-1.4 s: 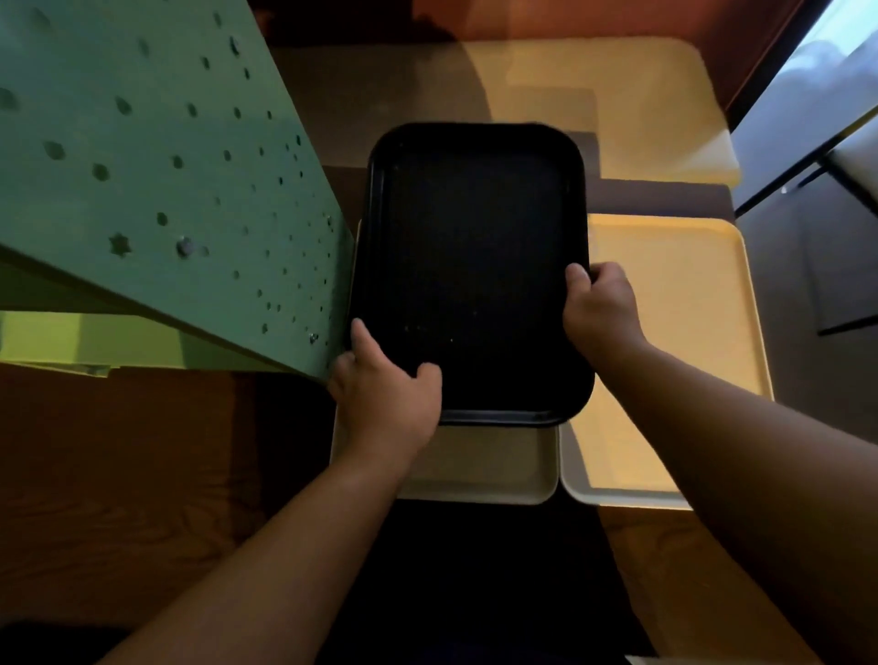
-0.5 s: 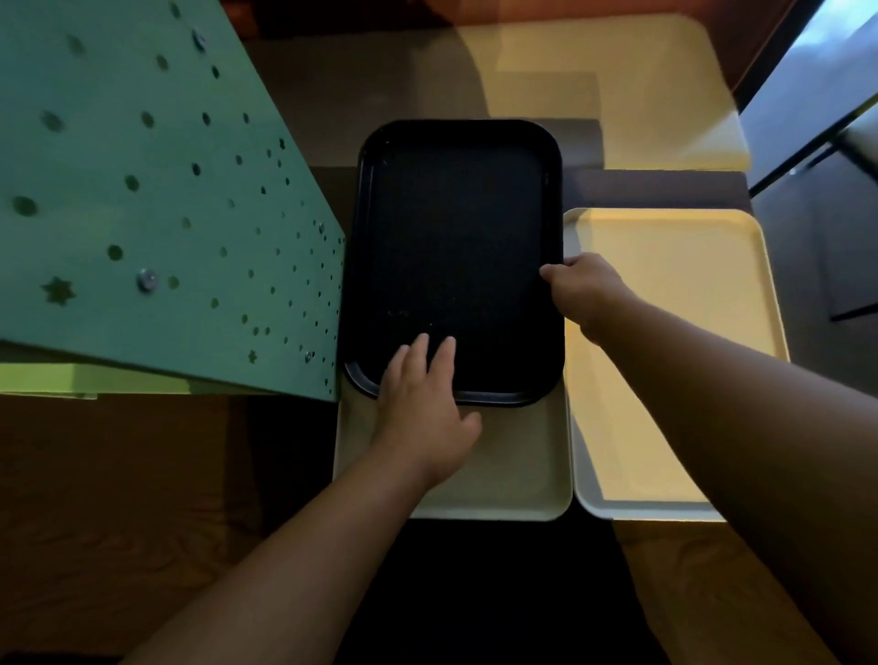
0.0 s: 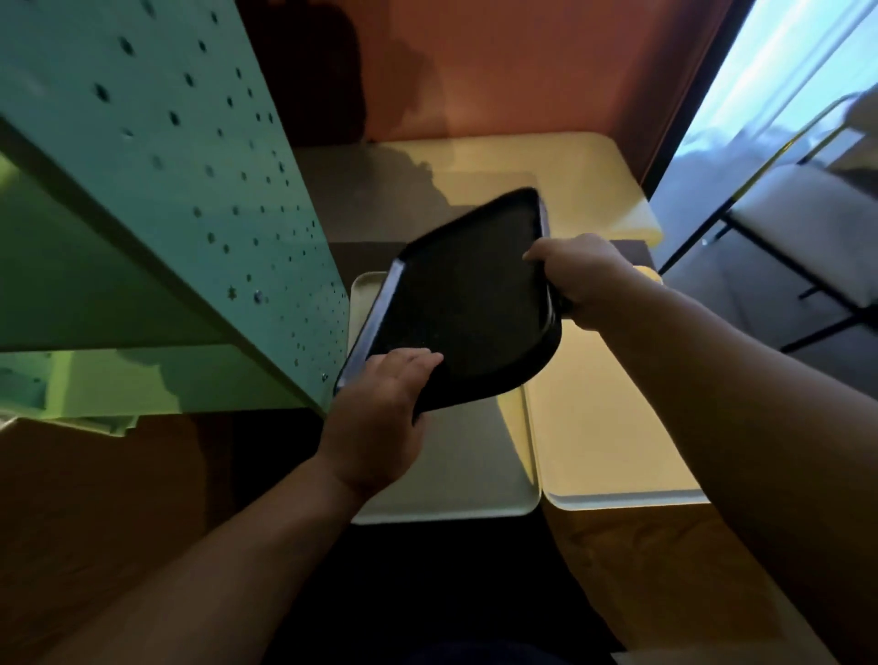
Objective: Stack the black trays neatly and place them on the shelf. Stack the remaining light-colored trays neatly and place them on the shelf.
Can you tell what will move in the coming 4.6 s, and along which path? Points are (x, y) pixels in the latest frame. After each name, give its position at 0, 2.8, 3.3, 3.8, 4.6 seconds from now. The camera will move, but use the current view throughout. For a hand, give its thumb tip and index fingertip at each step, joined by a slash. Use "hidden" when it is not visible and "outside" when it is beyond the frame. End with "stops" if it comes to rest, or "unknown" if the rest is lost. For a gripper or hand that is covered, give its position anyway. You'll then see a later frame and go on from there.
stack of black trays: (460, 304) outside (13, 248) outside outside
right hand: (529, 253)/(534, 267) outside (191, 448)/(177, 343) outside (639, 384)/(664, 360)

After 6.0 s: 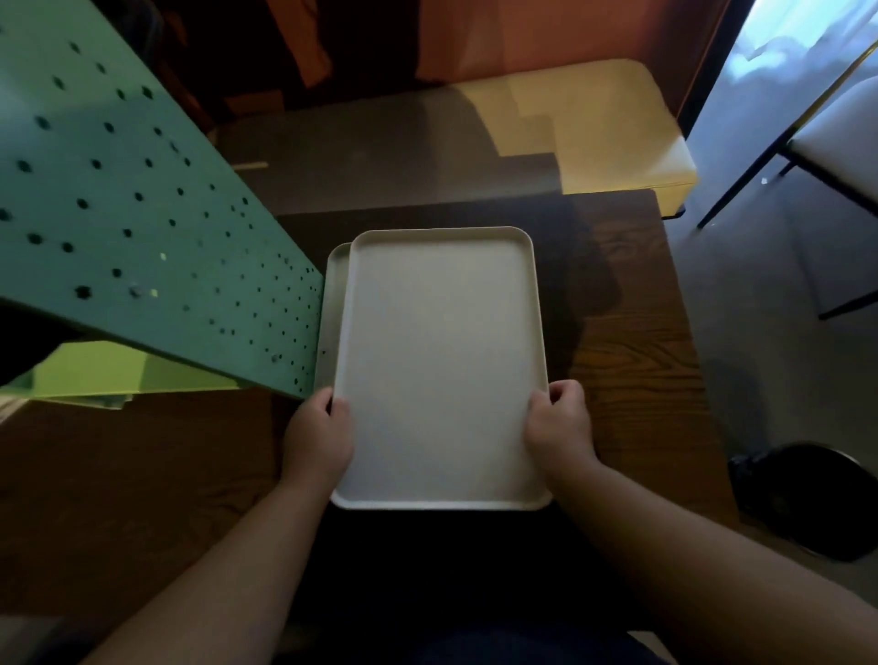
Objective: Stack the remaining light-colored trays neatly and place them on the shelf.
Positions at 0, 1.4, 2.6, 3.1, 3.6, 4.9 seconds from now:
cream tray: (442, 363) (371, 378) hidden hidden outside (122, 370)
pale greenish-cream tray: (333, 322) (371, 419) outside outside outside (127, 399)
left hand: (340, 398)/(352, 410) (208, 411)/(228, 401) unknown
right hand: (542, 387)/(542, 387) (515, 363)/(528, 332) unknown

